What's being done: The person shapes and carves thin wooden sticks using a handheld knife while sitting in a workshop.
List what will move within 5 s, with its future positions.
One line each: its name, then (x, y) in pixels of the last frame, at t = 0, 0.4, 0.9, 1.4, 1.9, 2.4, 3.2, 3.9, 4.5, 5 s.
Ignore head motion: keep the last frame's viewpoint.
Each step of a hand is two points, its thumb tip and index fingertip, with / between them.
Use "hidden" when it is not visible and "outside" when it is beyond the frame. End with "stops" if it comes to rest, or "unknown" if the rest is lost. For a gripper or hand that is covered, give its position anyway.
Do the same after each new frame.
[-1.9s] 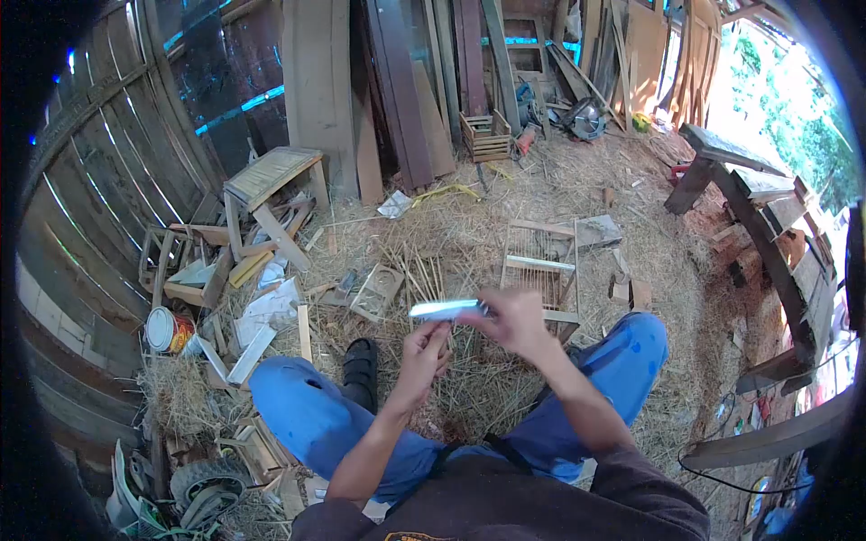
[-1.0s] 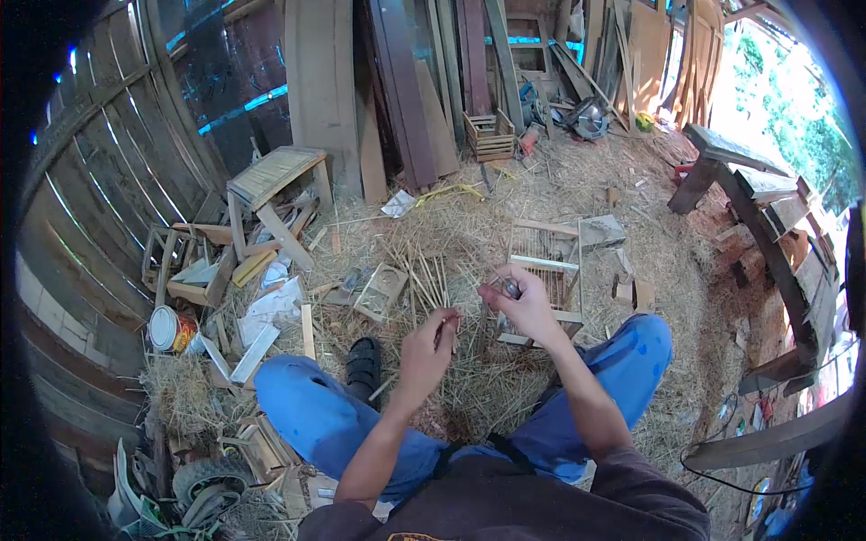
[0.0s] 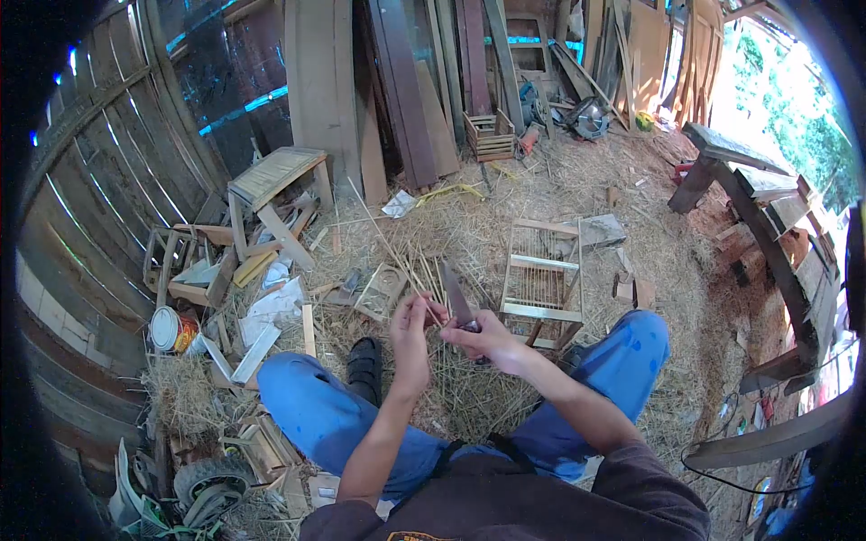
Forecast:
knife with dark handle: (459, 304) (469, 292) (467, 304) (454, 311) (459, 310) (495, 262) (470, 291) (468, 309) (479, 277) (462, 301)
thin wooden stick: (399, 257) (430, 310) (456, 313) (450, 322) (454, 324) (460, 306) (467, 310) (462, 300) stops
left hand: (421, 300)/(429, 295) (432, 306)/(438, 309) (458, 319)/(463, 316) (455, 322)/(464, 320) (451, 321)/(461, 322) (451, 325)/(455, 308) (457, 324)/(466, 313) (457, 323)/(465, 326) (456, 325)/(461, 311) (453, 322)/(457, 311)
right hand: (443, 333)/(447, 336) (457, 310)/(453, 312) (465, 304)/(460, 297) (457, 323)/(459, 303) (465, 323)/(469, 296) (494, 282)/(504, 264) (472, 305)/(468, 288) (473, 318)/(481, 297) (481, 293)/(486, 277) (470, 312)/(477, 291)

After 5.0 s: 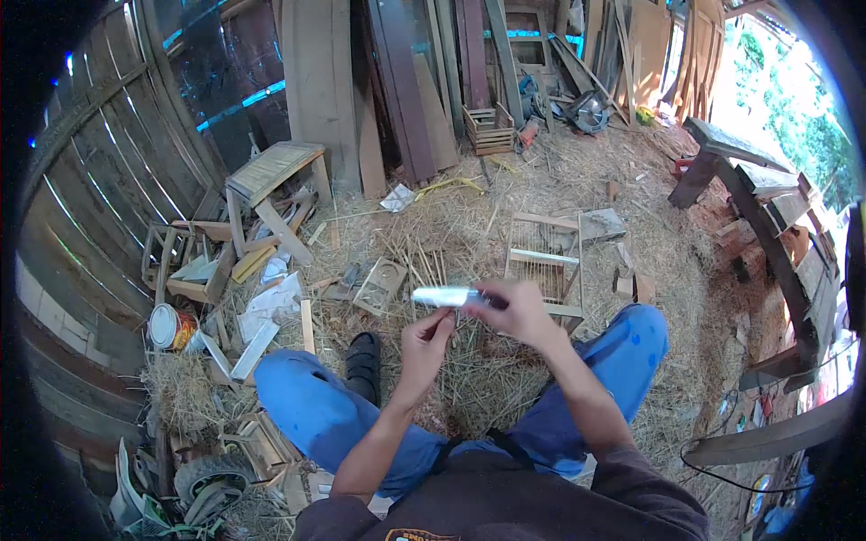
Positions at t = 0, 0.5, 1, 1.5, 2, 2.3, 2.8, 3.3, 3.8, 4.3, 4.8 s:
knife with dark handle: (461, 296) (462, 306) (474, 298) (491, 274) (475, 294) (484, 283) (498, 266) (494, 260) (513, 267) (501, 259) (500, 287)
thin wooden stick: (460, 291) (462, 286) (458, 292) (457, 289) (466, 301) (469, 303) (467, 311) (452, 301) (468, 296) (475, 299) (467, 299)
left hand: (452, 318)/(456, 306) (451, 319)/(458, 319) (454, 317)/(460, 322) (446, 316)/(455, 301) (455, 324)/(460, 310) (455, 327)/(462, 314) (453, 329)/(462, 317) (442, 319)/(449, 306) (457, 319)/(459, 304) (462, 320)/(472, 312) (457, 318)/(464, 307)
right hand: (469, 308)/(476, 286) (467, 319)/(476, 293) (475, 313)/(488, 288) (491, 290)/(506, 269) (480, 303)/(493, 283) (486, 292)/(499, 277) (499, 279)/(514, 260) (491, 274)/(510, 263) (493, 269)/(493, 264) (488, 277)/(484, 279) (477, 288)/(473, 284)

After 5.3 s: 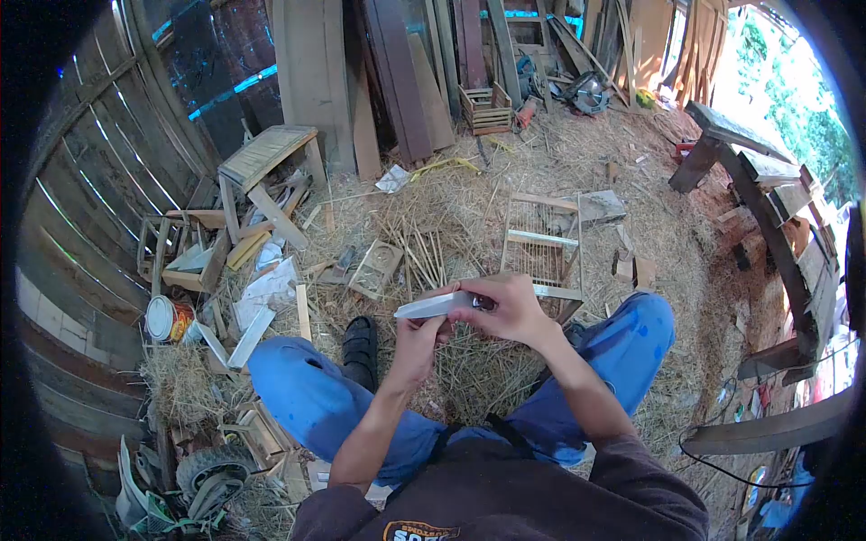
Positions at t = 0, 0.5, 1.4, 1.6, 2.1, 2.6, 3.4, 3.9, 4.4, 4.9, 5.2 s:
knife with dark handle: (448, 303) (470, 275) (507, 232) (484, 253) (447, 303) (484, 264) (445, 302) (456, 298) (468, 278) (495, 245) (500, 234)
right hand: (456, 315)/(457, 287) (479, 279)/(487, 257) (509, 246)/(521, 232) (486, 267)/(498, 248) (455, 314)/(454, 287) (487, 270)/(498, 249) (455, 312)/(458, 284) (463, 311)/(469, 281) (476, 287)/(488, 262) (497, 259)/(513, 240) (499, 249)/(516, 234)

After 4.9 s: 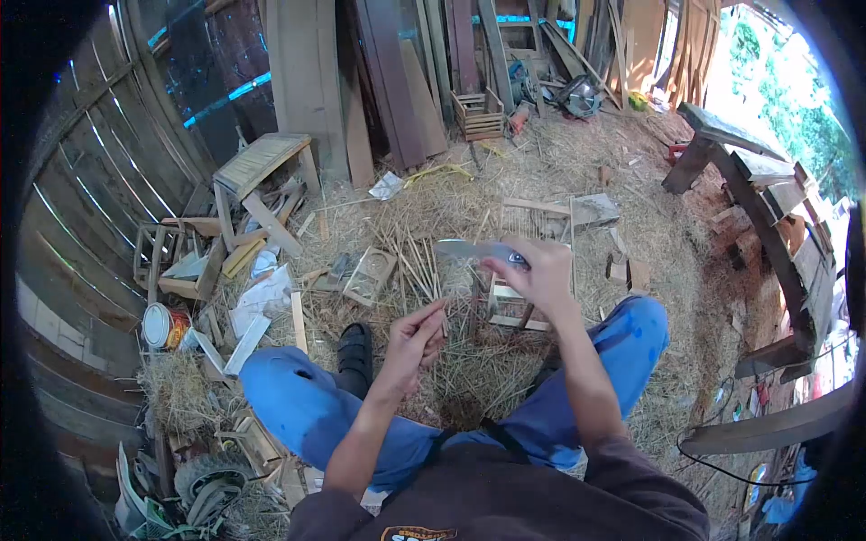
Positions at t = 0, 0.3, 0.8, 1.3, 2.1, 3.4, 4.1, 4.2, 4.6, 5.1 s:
knife with dark handle: (484, 252) (489, 240) (525, 214) (513, 256) (470, 257) (442, 300) (440, 305) (442, 306) (448, 301) (468, 257)
thin wooden stick: (453, 288) (455, 287) (457, 288) (469, 291) (454, 290) (439, 287) (443, 289) (445, 290) (442, 287) (433, 279)
left hand: (438, 315)/(446, 299) (443, 312)/(451, 297) (440, 315)/(447, 300) (456, 316)/(461, 303) (448, 304)/(453, 294) (438, 303)/(443, 298) (438, 311)/(445, 312) (438, 312)/(447, 314) (441, 311)/(449, 316) (428, 305)/(427, 283)
right hand: (487, 265)/(502, 246) (488, 255)/(505, 240) (516, 224)/(533, 216) (488, 252)/(489, 254) (456, 281)/(456, 282) (456, 310)/(454, 290) (453, 318)/(456, 292) (454, 320)/(457, 293) (461, 313)/(464, 286) (479, 267)/(491, 251)

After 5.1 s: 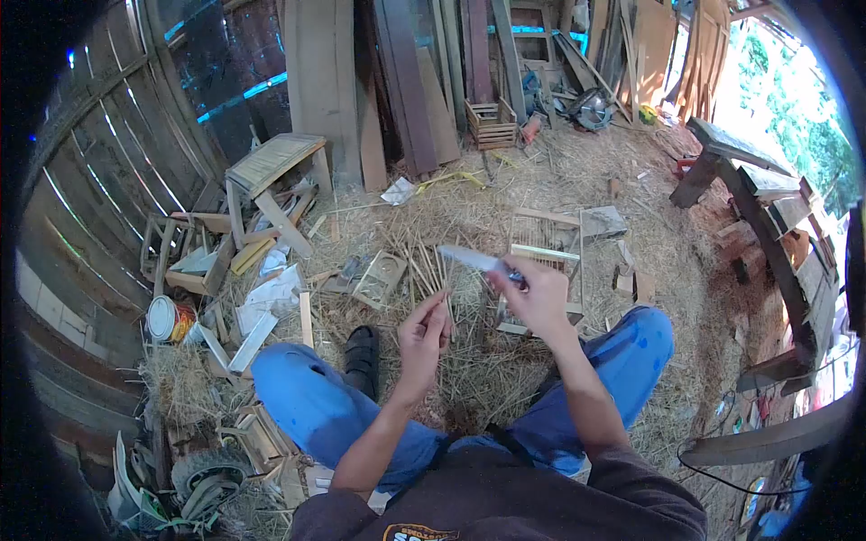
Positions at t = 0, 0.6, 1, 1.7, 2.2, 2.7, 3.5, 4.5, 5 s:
knife with dark handle: (484, 262) (448, 303) (457, 299) (480, 265) (454, 297) (509, 229) (443, 295) (562, 221) (451, 300)
thin wooden stick: (449, 283) (454, 282) (458, 279) (431, 275) (455, 278) (462, 296) (447, 280) (455, 283) (459, 283)
left hand: (444, 307)/(443, 287) (449, 309)/(449, 286) (452, 307)/(453, 284) (427, 298)/(430, 280) (448, 306)/(452, 287) (451, 317)/(460, 299) (443, 302)/(448, 299) (449, 303)/(452, 287) (449, 307)/(456, 308)
right hand: (495, 272)/(507, 258) (466, 314)/(460, 290) (475, 307)/(469, 281) (492, 275)/(492, 255) (471, 305)/(465, 280) (529, 245)/(527, 229) (460, 305)/(457, 278) (573, 240)/(572, 227) (468, 308)/(467, 279)

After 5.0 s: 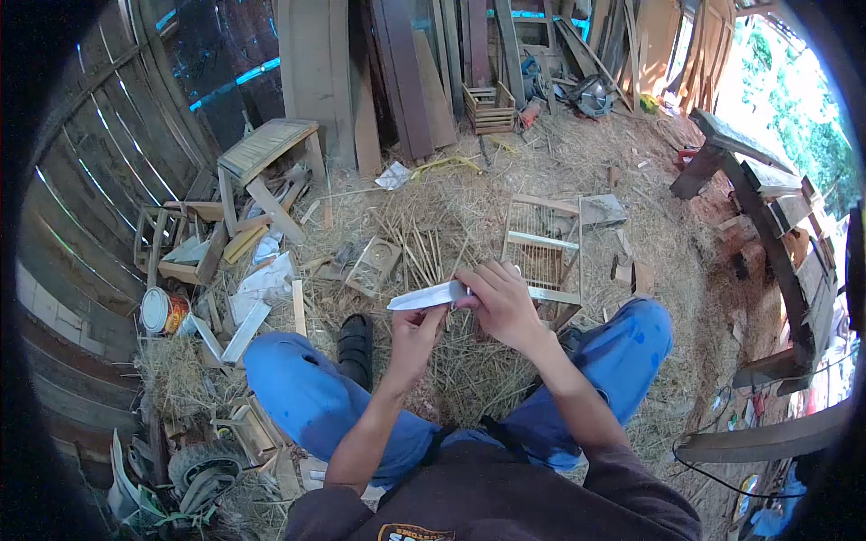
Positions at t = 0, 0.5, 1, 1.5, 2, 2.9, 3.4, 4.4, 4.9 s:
knife with dark handle: (442, 293) (478, 261) (451, 294) (554, 212) (505, 236) (493, 233) (488, 238) (466, 262) (498, 222)
thin wooden stick: (452, 275) (437, 277) (459, 271) (466, 288) (474, 283) (461, 280) (457, 280) (465, 279) (467, 273)
left hand: (441, 300)/(449, 301) (431, 298)/(434, 279) (446, 300)/(450, 275) (457, 311)/(462, 294) (457, 308)/(463, 290) (443, 302)/(448, 283) (441, 307)/(448, 287) (449, 305)/(452, 286) (449, 299)/(452, 281)
right hand: (461, 302)/(460, 272) (492, 275)/(491, 256) (464, 303)/(465, 276) (547, 226)/(550, 217) (500, 248)/(504, 255) (502, 249)/(504, 250) (501, 246)/(505, 255) (480, 272)/(481, 269) (508, 238)/(508, 243)

